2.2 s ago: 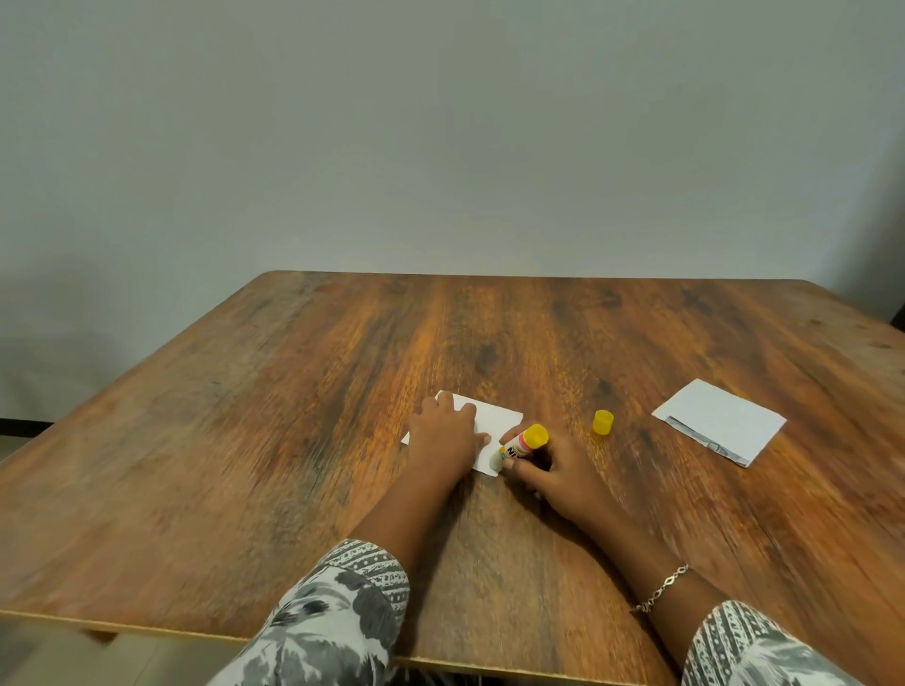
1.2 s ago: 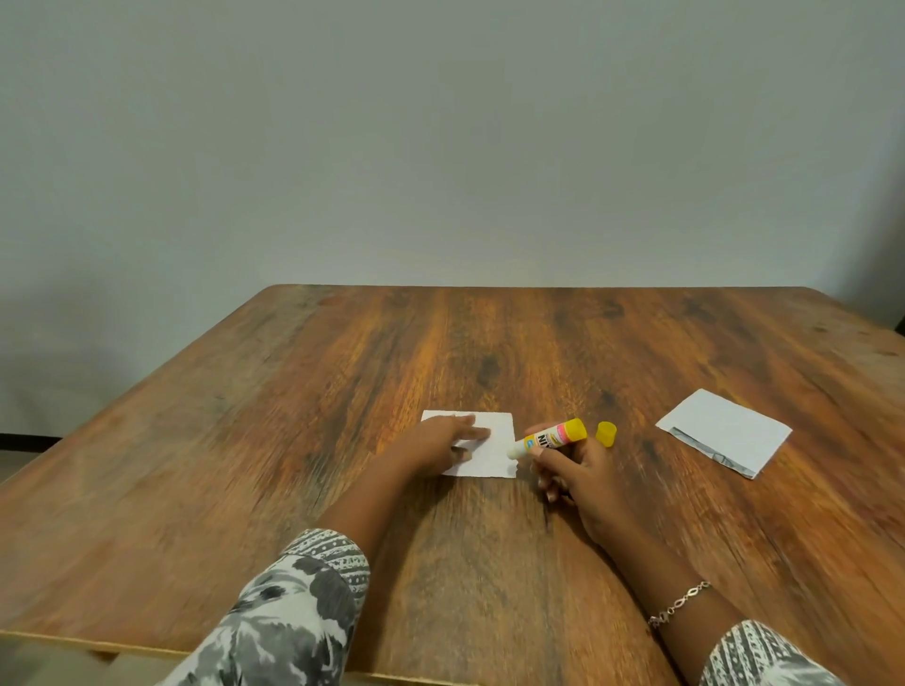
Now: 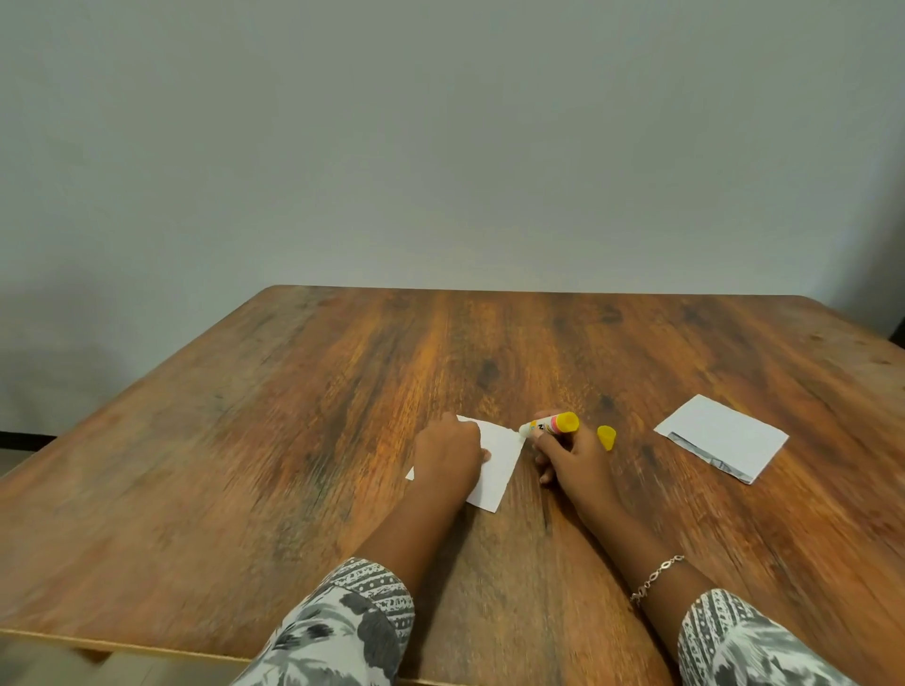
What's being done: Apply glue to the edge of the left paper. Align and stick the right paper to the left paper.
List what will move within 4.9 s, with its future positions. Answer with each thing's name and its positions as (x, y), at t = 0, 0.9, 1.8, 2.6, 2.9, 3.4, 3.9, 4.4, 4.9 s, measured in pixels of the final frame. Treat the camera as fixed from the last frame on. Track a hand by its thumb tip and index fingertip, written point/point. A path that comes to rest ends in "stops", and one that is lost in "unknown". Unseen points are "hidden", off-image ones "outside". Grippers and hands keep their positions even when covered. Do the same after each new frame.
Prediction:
white and yellow glue stick: (550, 426) (540, 431) (526, 461) (526, 480) (572, 439) (639, 389) (630, 409) stops
right hand: (537, 429)/(533, 422) (525, 434)/(524, 428) (510, 467)/(507, 456) (510, 491)/(499, 475) (563, 442)/(556, 418) (622, 401)/(630, 373) (616, 430)/(624, 395) (668, 439)/(675, 429) (678, 427)/(678, 430)

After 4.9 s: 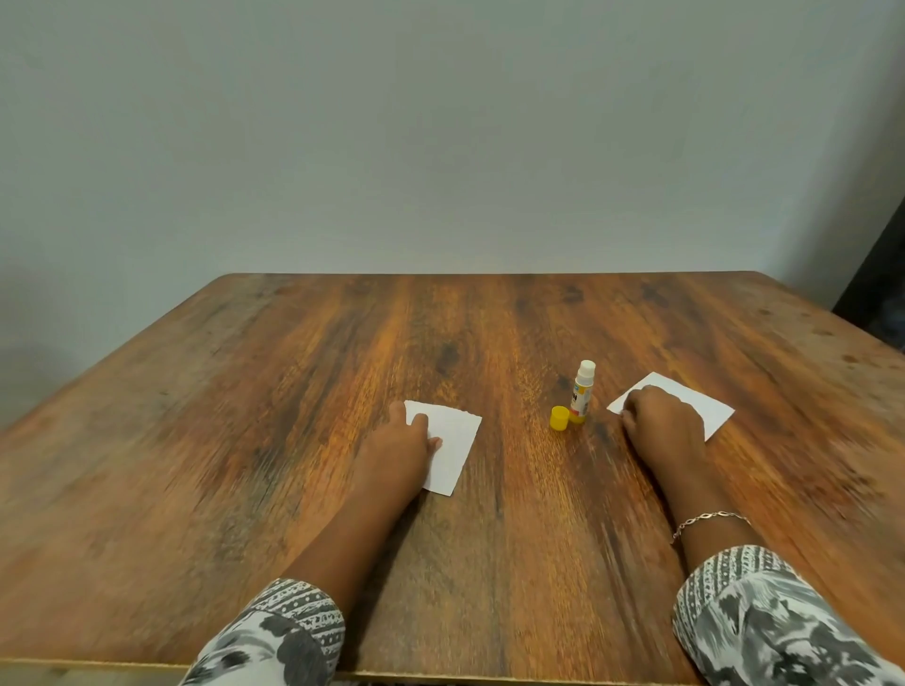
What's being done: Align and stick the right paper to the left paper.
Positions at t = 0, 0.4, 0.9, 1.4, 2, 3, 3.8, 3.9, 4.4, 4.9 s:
white paper square: (445, 444) (445, 444) (445, 444) (445, 444) (397, 442) (440, 398) (443, 389) (444, 390) (447, 391) (459, 441)
white paper square: (679, 399) (666, 338) (462, 385) (441, 436) (460, 456) (452, 457) (456, 445) (457, 445) (454, 440) (453, 438)
left hand: (436, 433)/(421, 416) (437, 432)/(421, 411) (428, 357)/(431, 351) (381, 388)/(383, 417) (397, 452)/(368, 443) (399, 411)/(390, 391) (409, 414)/(418, 400) stops
right hand: (629, 404)/(630, 406) (668, 360)/(662, 358) (511, 355)/(502, 360) (485, 398)/(480, 390) (496, 405)/(490, 404) (487, 411)/(484, 400) (493, 402)/(503, 390) stops

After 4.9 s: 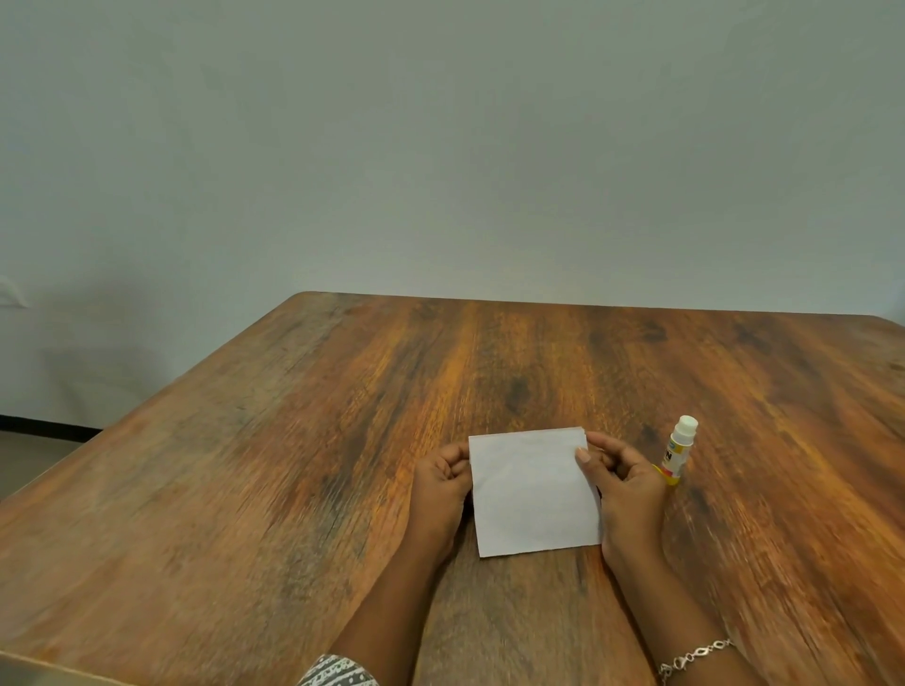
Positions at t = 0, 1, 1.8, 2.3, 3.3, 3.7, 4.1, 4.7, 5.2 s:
white paper square: (532, 491) (533, 492) (535, 492) (534, 489) (518, 479) (512, 491) (506, 470) (500, 446) (497, 457)
white paper square: (533, 492) (534, 492) (534, 492) (534, 489) (517, 476) (512, 486) (507, 465) (500, 441) (497, 453)
left hand: (482, 461)/(497, 444) (482, 461)/(499, 447) (483, 463)/(498, 449) (478, 446)/(487, 439) (485, 415)/(495, 405) (488, 416)/(494, 412) (468, 402)/(479, 398) (432, 387)/(435, 384) (424, 391)/(430, 388)
right hand: (577, 449)/(582, 434) (577, 449)/(581, 435) (577, 448)/(574, 449) (577, 449)/(574, 451) (523, 413)/(518, 406) (501, 416)/(501, 420) (520, 417)/(517, 420) (585, 408)/(582, 413) (585, 402)/(571, 405)

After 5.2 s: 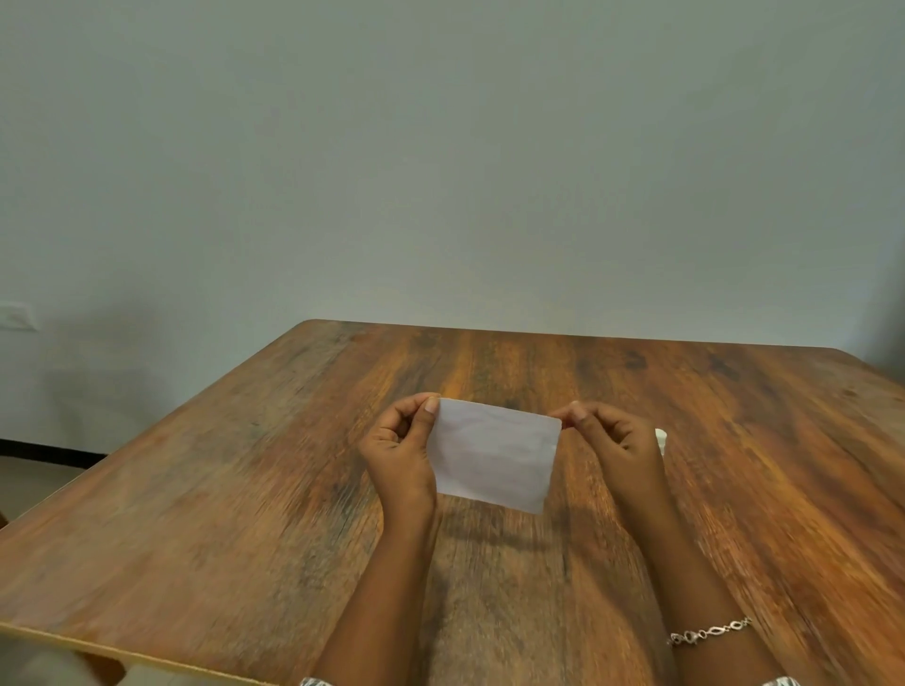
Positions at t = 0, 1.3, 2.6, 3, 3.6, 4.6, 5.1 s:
white paper square: (492, 453) (511, 484) (521, 477) (517, 488) (485, 465) (505, 499) (497, 475)
white paper square: (492, 453) (511, 484) (521, 477) (517, 488) (485, 465) (505, 499) (497, 475)
left hand: (430, 400)/(436, 396) (518, 418)/(522, 423) (523, 420)/(523, 409) (519, 428)/(521, 433) (460, 395)/(468, 397) (529, 438)/(528, 440) (505, 417)/(507, 424)
right hand: (566, 410)/(554, 412) (522, 433)/(514, 433) (533, 439)/(530, 442) (522, 440)/(517, 441) (538, 467)/(537, 470) (524, 456)/(525, 464) (519, 481)/(521, 488)

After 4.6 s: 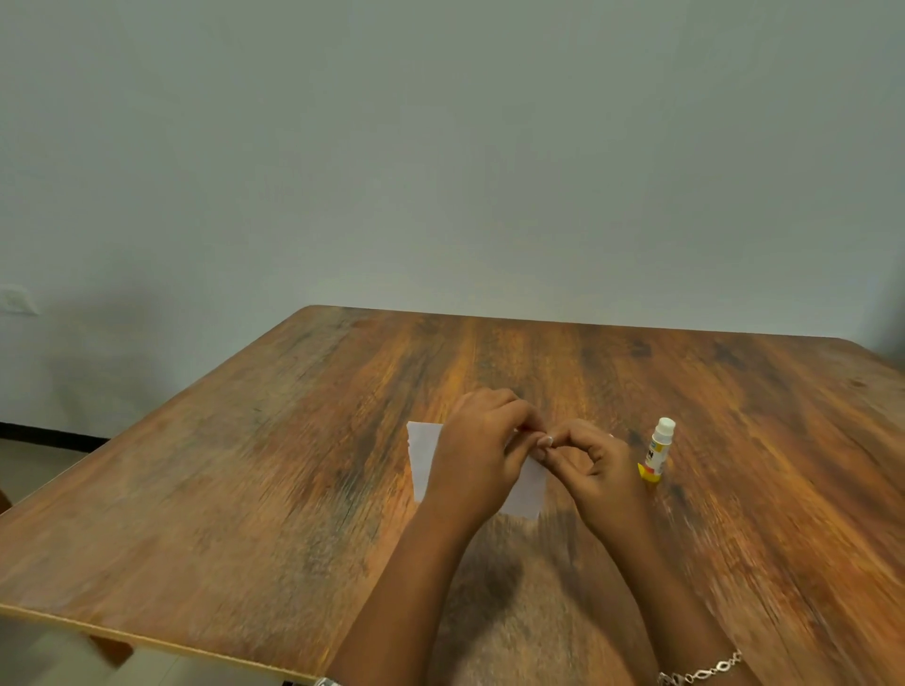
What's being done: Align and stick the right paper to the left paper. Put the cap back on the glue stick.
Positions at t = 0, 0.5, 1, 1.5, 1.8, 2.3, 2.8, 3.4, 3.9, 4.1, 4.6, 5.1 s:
white and yellow glue stick: (658, 450) (658, 450) (658, 450) (658, 450) (658, 450) (658, 450) (658, 450) (658, 450) (553, 437) (533, 430) (525, 412) (550, 436)
white paper square: (519, 488) (512, 464) (501, 448) (506, 444) (505, 455) (511, 440) stops
white paper square: (519, 488) (512, 464) (501, 448) (506, 444) (505, 455) (511, 440) stops
left hand: (538, 426)/(537, 428) (515, 404)/(516, 411) (476, 406)/(482, 412) (455, 446)/(467, 449) (459, 464)/(471, 463) (495, 466)/(509, 453) (519, 459)/(526, 463) (531, 462)/(529, 463) (540, 466)/(536, 464) (532, 466)/(530, 464) (525, 461)/(524, 467) (548, 450)/(557, 438)
right hand: (532, 444)/(533, 452) (526, 469)/(529, 477) (561, 456)/(554, 451) (557, 479)/(536, 458) (551, 488)/(529, 477) (564, 470)/(544, 455) (678, 462)/(686, 454) (660, 454)/(661, 451) (566, 424)/(595, 437) (522, 422)/(552, 440) (520, 425)/(536, 430) (540, 478)/(527, 453)

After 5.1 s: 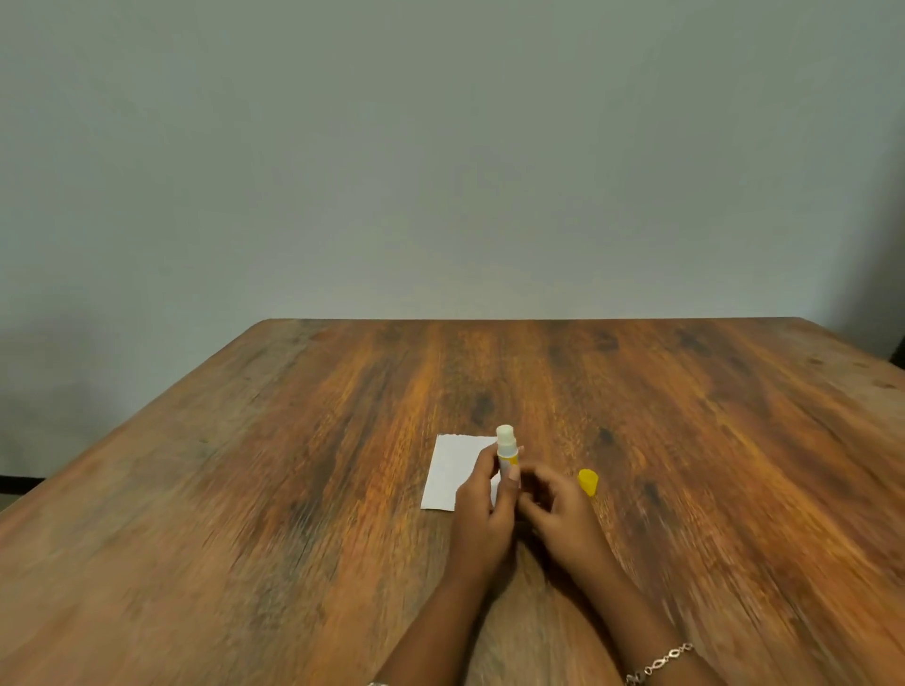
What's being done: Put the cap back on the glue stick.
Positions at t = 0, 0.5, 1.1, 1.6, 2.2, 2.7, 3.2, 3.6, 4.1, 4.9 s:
white and yellow glue stick: (508, 457) (515, 462) (515, 467) (510, 467) (513, 467) (506, 469) (510, 469) (510, 469) (507, 472) (505, 475)
left hand: (515, 462)/(523, 448) (519, 470)/(527, 453) (525, 474)/(525, 454) (520, 471)/(518, 449) (521, 474)/(523, 454) (518, 472)/(520, 452) (519, 473)/(521, 454) (520, 474)/(518, 456) (521, 476)/(511, 465) (518, 477)/(508, 473)
right hand: (509, 491)/(493, 466) (506, 495)/(494, 472) (511, 501)/(499, 477) (512, 502)/(495, 477) (510, 500)/(500, 478) (508, 504)/(491, 478) (510, 504)/(497, 485) (509, 505)/(498, 489) (511, 506)/(491, 482) (510, 501)/(489, 483)

